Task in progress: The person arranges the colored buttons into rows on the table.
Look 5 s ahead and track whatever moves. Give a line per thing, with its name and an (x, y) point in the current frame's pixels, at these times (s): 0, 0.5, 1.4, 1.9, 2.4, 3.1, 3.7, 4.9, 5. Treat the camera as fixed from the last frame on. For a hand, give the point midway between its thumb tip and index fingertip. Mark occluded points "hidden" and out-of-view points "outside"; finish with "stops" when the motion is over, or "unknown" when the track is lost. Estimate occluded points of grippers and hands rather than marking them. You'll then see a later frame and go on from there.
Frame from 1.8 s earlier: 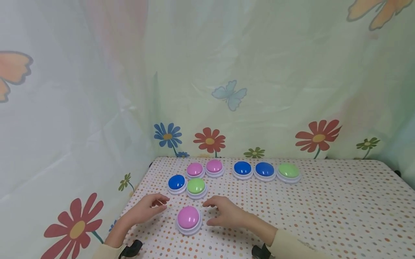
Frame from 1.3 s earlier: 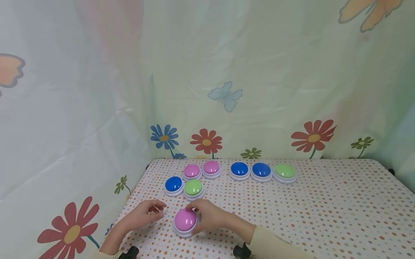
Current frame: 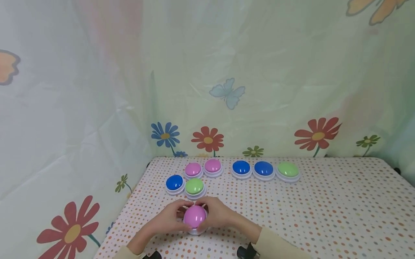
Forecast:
pink dome button with white base: (195, 217) (215, 212) (256, 190) (286, 174) (303, 163) (314, 161) (314, 167) (313, 170) (314, 170)
left hand: (203, 215) (223, 210) (264, 190) (294, 176) (310, 163) (319, 161) (320, 166) (319, 170) (319, 171)
right hand: (204, 219) (224, 210) (266, 189) (295, 174) (313, 163) (323, 161) (323, 165) (324, 170) (324, 171)

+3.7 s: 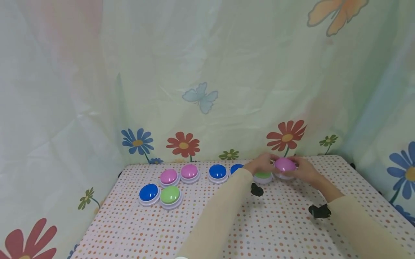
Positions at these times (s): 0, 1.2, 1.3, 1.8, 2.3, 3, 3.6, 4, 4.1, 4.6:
left hand: (290, 166) (289, 169) (290, 170) (290, 170) (289, 170) (271, 165) (253, 175) (242, 188) (238, 190) (216, 194)
right hand: (293, 165) (293, 169) (294, 170) (295, 170) (295, 171) (292, 168) (264, 181) (244, 191) (240, 194) (220, 202)

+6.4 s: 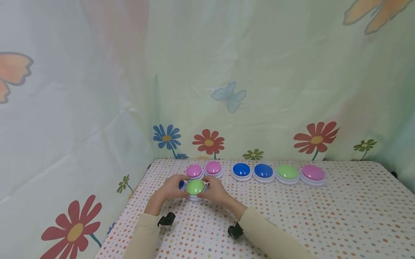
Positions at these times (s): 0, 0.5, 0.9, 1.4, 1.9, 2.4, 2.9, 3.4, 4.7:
green dome button with white base: (195, 189) (195, 189) (196, 187) (203, 184) (216, 185) (225, 185) (231, 186) (238, 185) (241, 187)
left hand: (200, 187) (201, 189) (203, 188) (210, 184) (222, 184) (231, 186) (238, 186) (244, 185) (249, 188)
right hand: (209, 187) (207, 188) (206, 188) (214, 184) (226, 185) (236, 185) (243, 185) (248, 184) (252, 187)

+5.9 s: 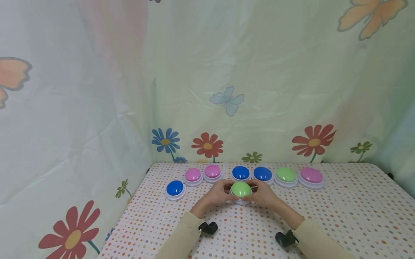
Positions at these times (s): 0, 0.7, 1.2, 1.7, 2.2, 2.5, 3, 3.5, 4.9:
blue dome button with white base: (175, 189) (175, 189) (175, 189) (175, 189) (175, 189) (177, 188) (177, 189) (184, 192) (193, 195)
left hand: (248, 191) (248, 191) (237, 179) (216, 176) (196, 186) (190, 186) (187, 189) (193, 191) (199, 196)
right hand: (252, 191) (252, 190) (252, 187) (241, 191) (234, 204) (234, 209) (238, 211) (228, 203) (202, 195)

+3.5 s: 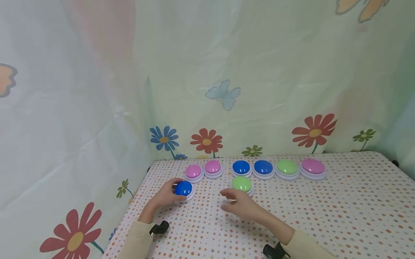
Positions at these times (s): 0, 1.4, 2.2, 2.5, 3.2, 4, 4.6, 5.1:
blue dome button with white base: (184, 189) (192, 192) (193, 193) (196, 192) (215, 186) (246, 174) (259, 174) (263, 177)
left hand: (194, 188) (200, 193) (202, 192) (204, 190) (222, 186) (253, 173) (265, 173) (269, 176)
right hand: (229, 199) (203, 192) (204, 191) (207, 189) (227, 185) (258, 171) (272, 172) (276, 175)

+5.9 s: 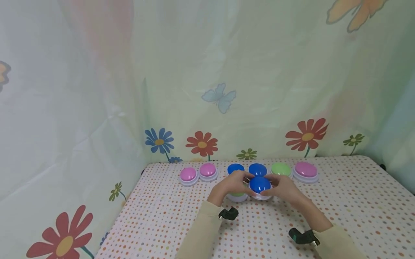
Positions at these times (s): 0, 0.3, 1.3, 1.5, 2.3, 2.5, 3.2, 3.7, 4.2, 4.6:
left hand: (265, 185) (265, 187) (267, 188) (267, 188) (267, 188) (267, 188) (267, 188) (248, 170) (211, 165) (196, 169)

